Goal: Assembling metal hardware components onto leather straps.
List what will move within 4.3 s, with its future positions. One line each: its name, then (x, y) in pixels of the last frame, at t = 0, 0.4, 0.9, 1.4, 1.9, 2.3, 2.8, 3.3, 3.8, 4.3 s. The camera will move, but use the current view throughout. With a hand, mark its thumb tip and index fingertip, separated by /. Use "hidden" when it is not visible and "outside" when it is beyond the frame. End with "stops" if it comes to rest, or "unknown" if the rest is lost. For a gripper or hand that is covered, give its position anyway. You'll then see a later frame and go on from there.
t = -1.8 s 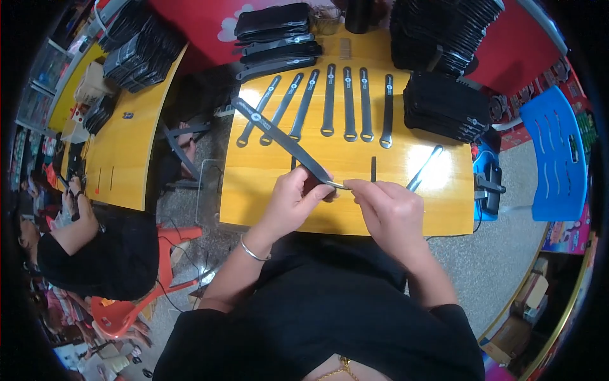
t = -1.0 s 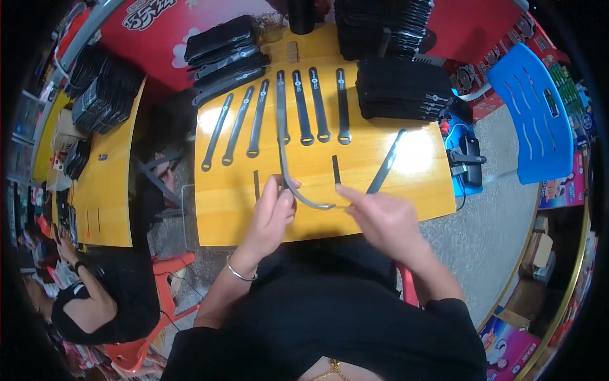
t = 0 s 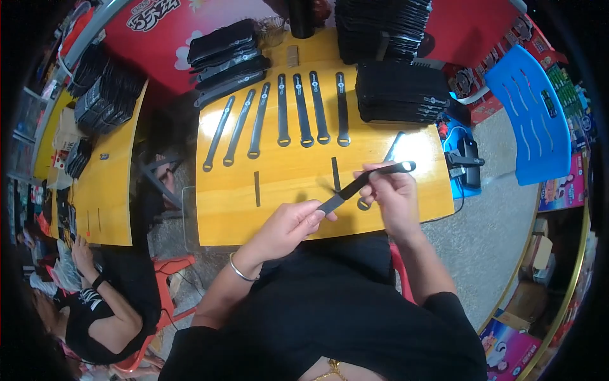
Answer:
black strap with white logo: (390, 155) (390, 155) (390, 155) (390, 155) (390, 155) (390, 155) (390, 155) (370, 167) (323, 190) (286, 172)
black strap with white logo: (362, 181) (429, 165) (411, 172) (405, 161) stops
black strap with white logo: (330, 205) (333, 214) (300, 195) (311, 206) (299, 177) (302, 174) stops
left hand: (322, 211)/(331, 216) (303, 223)/(311, 234) (275, 209)/(291, 219) (278, 207)/(285, 209) (260, 173)/(260, 169) (262, 171)/(260, 167) (263, 169)/(259, 167) (261, 172)/(253, 170) (338, 211)/(334, 193) (265, 192)/(271, 184)
right hand: (368, 178)/(360, 170) (468, 149)/(464, 139) (421, 189)/(413, 175) (346, 179)/(338, 176) (343, 161)/(344, 158) (344, 158)/(350, 154) (344, 159)/(351, 155) (384, 179)/(382, 166) (352, 192)/(350, 187) (352, 178)/(344, 171)

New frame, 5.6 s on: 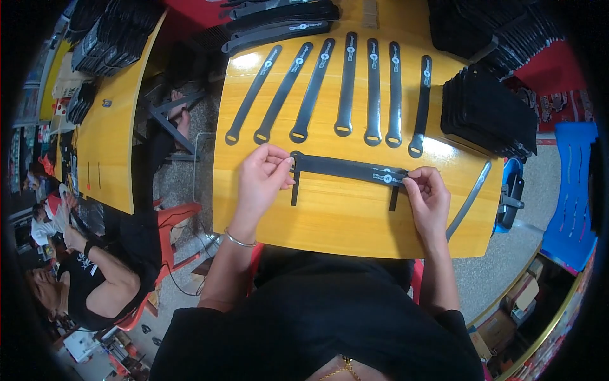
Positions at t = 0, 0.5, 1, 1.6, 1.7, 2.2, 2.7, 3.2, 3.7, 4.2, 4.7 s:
black strap with white logo: (470, 200) (470, 200) (470, 200) (470, 200) (470, 200) (470, 200) (460, 219) (368, 217) (347, 192) (348, 175) (349, 174)
left hand: (292, 157)/(289, 157) (294, 157)/(291, 156) (293, 158)/(288, 156) (292, 158)/(289, 157) (292, 158)/(289, 158) (293, 158)/(288, 156) (379, 210)/(386, 180) (343, 212)/(355, 204) (292, 176)/(294, 168) (292, 164)/(288, 160) (292, 163)/(288, 161)
right hand: (408, 178)/(414, 174) (407, 177)/(414, 174) (405, 176)/(415, 175) (405, 174)/(416, 173) (405, 174)/(416, 173) (441, 190)/(445, 175) (466, 219)/(472, 206) (401, 220)/(399, 209) (406, 204)/(402, 191) (409, 184)/(411, 174) (408, 183)/(415, 177)

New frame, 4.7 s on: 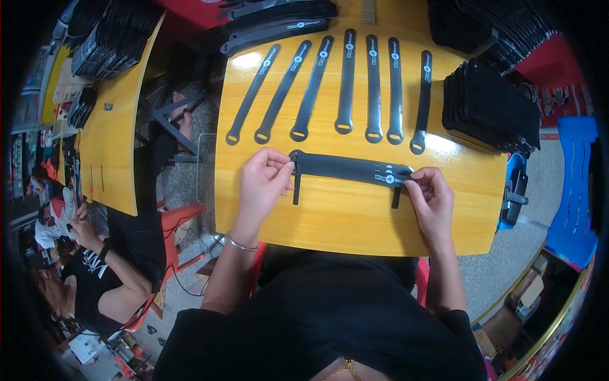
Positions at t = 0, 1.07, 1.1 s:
black strap with white logo: (349, 172) (361, 172) (361, 172)

